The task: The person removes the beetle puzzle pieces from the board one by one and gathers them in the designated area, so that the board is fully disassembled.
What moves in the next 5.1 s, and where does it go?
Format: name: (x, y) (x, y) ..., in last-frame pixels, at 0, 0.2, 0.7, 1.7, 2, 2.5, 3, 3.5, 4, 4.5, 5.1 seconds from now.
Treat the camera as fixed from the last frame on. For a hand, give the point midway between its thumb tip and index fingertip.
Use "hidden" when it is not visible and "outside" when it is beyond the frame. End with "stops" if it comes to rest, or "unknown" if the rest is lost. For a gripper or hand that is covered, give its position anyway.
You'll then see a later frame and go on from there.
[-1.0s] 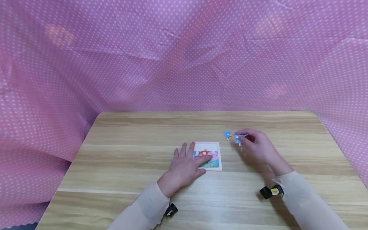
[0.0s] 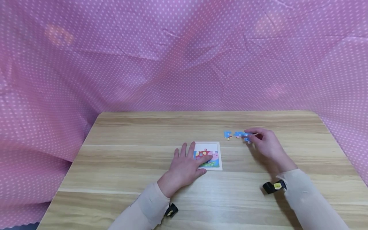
right hand: (244, 134) (245, 134) (246, 132) (245, 132) (245, 132) (245, 131) (245, 133) (245, 132) (244, 130) (235, 133) (219, 139)

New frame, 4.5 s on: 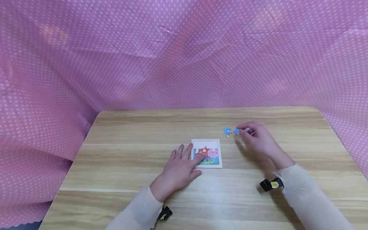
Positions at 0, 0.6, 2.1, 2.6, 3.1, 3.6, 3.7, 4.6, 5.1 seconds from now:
right hand: (235, 130) (219, 137) (198, 147) (197, 149) (197, 149) (196, 150) (196, 150) (196, 149) (196, 146)

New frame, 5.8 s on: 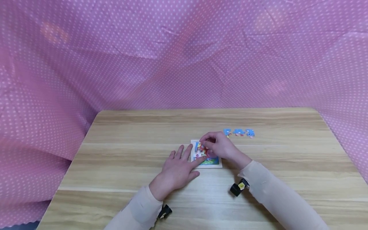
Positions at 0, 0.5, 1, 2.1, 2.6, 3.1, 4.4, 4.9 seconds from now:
blue and red edge puzzle piece: (200, 147) (204, 147) (213, 147) (226, 147) (228, 145) stops
right hand: (199, 142) (204, 141) (211, 144) (225, 143) (226, 141) stops

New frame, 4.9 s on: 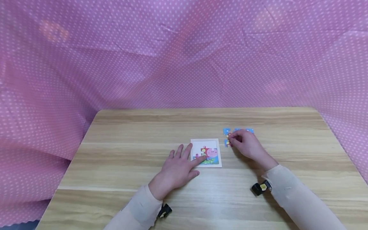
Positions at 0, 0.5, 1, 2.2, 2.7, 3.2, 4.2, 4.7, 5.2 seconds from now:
right hand: (227, 139) (226, 139) (225, 139) (204, 145) stops

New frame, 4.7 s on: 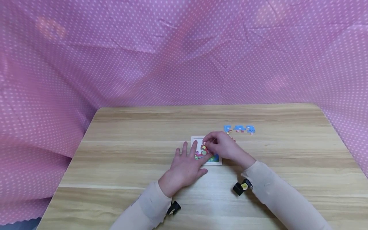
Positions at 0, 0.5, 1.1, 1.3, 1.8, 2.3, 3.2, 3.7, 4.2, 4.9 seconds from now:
red spotted center puzzle piece: (205, 149) (205, 148) (207, 146) (208, 146) (212, 145) (220, 144) (232, 142) (240, 141) stops
right hand: (202, 144) (203, 142) (204, 141) (204, 141) (209, 139) (218, 137) (230, 135) (237, 135) stops

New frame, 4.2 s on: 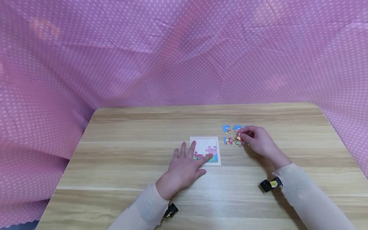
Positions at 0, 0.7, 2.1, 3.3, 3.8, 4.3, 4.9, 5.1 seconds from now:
right hand: (237, 134) (237, 134) (235, 136) (221, 142) (209, 148) stops

